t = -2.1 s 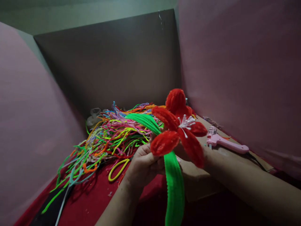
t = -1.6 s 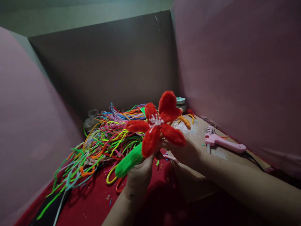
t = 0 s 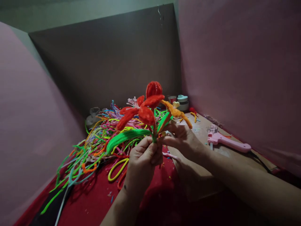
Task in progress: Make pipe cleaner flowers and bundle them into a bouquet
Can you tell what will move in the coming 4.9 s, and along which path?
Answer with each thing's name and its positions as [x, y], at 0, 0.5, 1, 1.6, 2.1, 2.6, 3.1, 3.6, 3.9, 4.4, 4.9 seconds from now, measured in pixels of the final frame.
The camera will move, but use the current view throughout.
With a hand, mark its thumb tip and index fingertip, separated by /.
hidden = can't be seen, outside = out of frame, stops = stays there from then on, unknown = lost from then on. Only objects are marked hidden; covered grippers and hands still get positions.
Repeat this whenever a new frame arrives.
red and orange pipe cleaner bouquet: [151, 119] [170, 137] [161, 125] [157, 120] [170, 125] [156, 118] [161, 119] [161, 121] [161, 120] [162, 118] [158, 118]
left hand: [158, 142]/[157, 149] [160, 161]/[161, 168] [163, 149]/[165, 149] [162, 148]/[166, 154] unknown

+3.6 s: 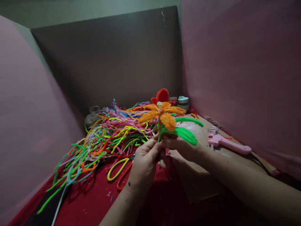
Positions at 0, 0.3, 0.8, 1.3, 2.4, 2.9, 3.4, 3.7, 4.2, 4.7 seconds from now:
red and orange pipe cleaner bouquet: [164, 121] [164, 120] [164, 118] [160, 118] [164, 116] [161, 120] [166, 115] [165, 115] [166, 120] [164, 117]
left hand: [163, 143]/[166, 153] [161, 149]/[166, 159] [165, 142]/[167, 151] [165, 144]/[167, 144] [163, 148]/[165, 152] [164, 145]/[165, 148] [163, 149]/[169, 159] [167, 145]/[168, 148] [164, 144]/[166, 148] [161, 142]/[163, 142]

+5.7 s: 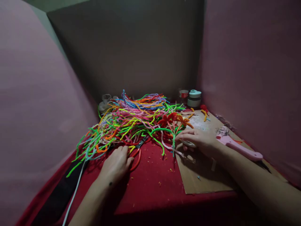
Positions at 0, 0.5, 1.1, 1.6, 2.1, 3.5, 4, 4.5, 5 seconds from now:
red and orange pipe cleaner bouquet: [173, 129] [173, 128] [173, 128] [173, 127] [173, 126] [169, 125] [171, 128] [171, 129] [172, 122]
scissors with red and yellow handles: [135, 151] [139, 156] [147, 167] [169, 174] [169, 167] [128, 161] stops
tape roll with white perforated core: [188, 144] [189, 144] [187, 143] [187, 143] [186, 145] hidden [188, 151] [191, 152] [194, 152]
right hand: [178, 138]/[177, 143] [181, 141]/[176, 141] [181, 140]/[176, 142] [180, 140]/[176, 139] [177, 137]/[178, 142] [176, 143]/[173, 147] [182, 157]/[175, 142] [185, 140]/[182, 141] [177, 140]/[175, 141]

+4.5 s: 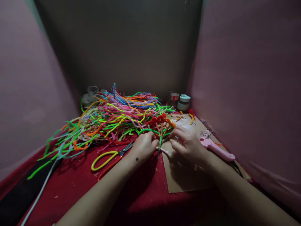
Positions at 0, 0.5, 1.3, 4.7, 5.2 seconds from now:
red and orange pipe cleaner bouquet: [161, 129] [162, 123] [156, 112] [165, 151] [168, 144]
left hand: [159, 142]/[158, 146] [160, 143]/[158, 147] [155, 133]/[156, 136] [157, 133]/[155, 137] [145, 126]/[144, 122]
right hand: [173, 141]/[171, 141] [166, 140]/[163, 142] [152, 130]/[152, 137] unknown

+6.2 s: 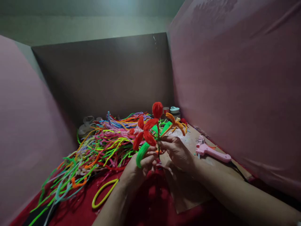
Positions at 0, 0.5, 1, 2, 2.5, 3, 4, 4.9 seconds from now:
red and orange pipe cleaner bouquet: [156, 131] [145, 130] [145, 134] [145, 134] [136, 133] [142, 142] [147, 130] [152, 135]
left hand: [158, 158]/[157, 150] [153, 150]/[152, 152] [156, 152]/[151, 159] [153, 150]/[151, 154] [147, 148]/[145, 156] [145, 150]/[146, 142] [151, 149]/[154, 149] [156, 149]/[156, 148]
right hand: [159, 143]/[155, 145] [158, 145]/[157, 146] [160, 144]/[155, 139] [159, 145]/[158, 146] [154, 152]/[152, 150] [152, 154]/[150, 158] [150, 151]/[155, 162] [152, 149]/[149, 148]

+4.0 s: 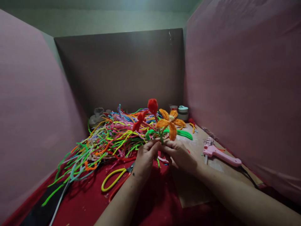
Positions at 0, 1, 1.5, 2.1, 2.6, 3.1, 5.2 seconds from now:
red and orange pipe cleaner bouquet: [158, 124] [163, 128] [164, 128] [180, 84] [176, 92] [175, 97] [171, 103]
left hand: [161, 142]/[163, 143] [165, 143]/[165, 142] [165, 146]/[168, 150] [168, 153]/[170, 157] [169, 160]/[173, 165] [171, 162]/[172, 167] [145, 149]/[150, 147]
right hand: [159, 144]/[163, 156] [162, 142]/[159, 142] [163, 139]/[163, 144] [177, 93]/[178, 95] [174, 99]/[176, 98] [175, 101]/[178, 100] [162, 158]/[162, 155]

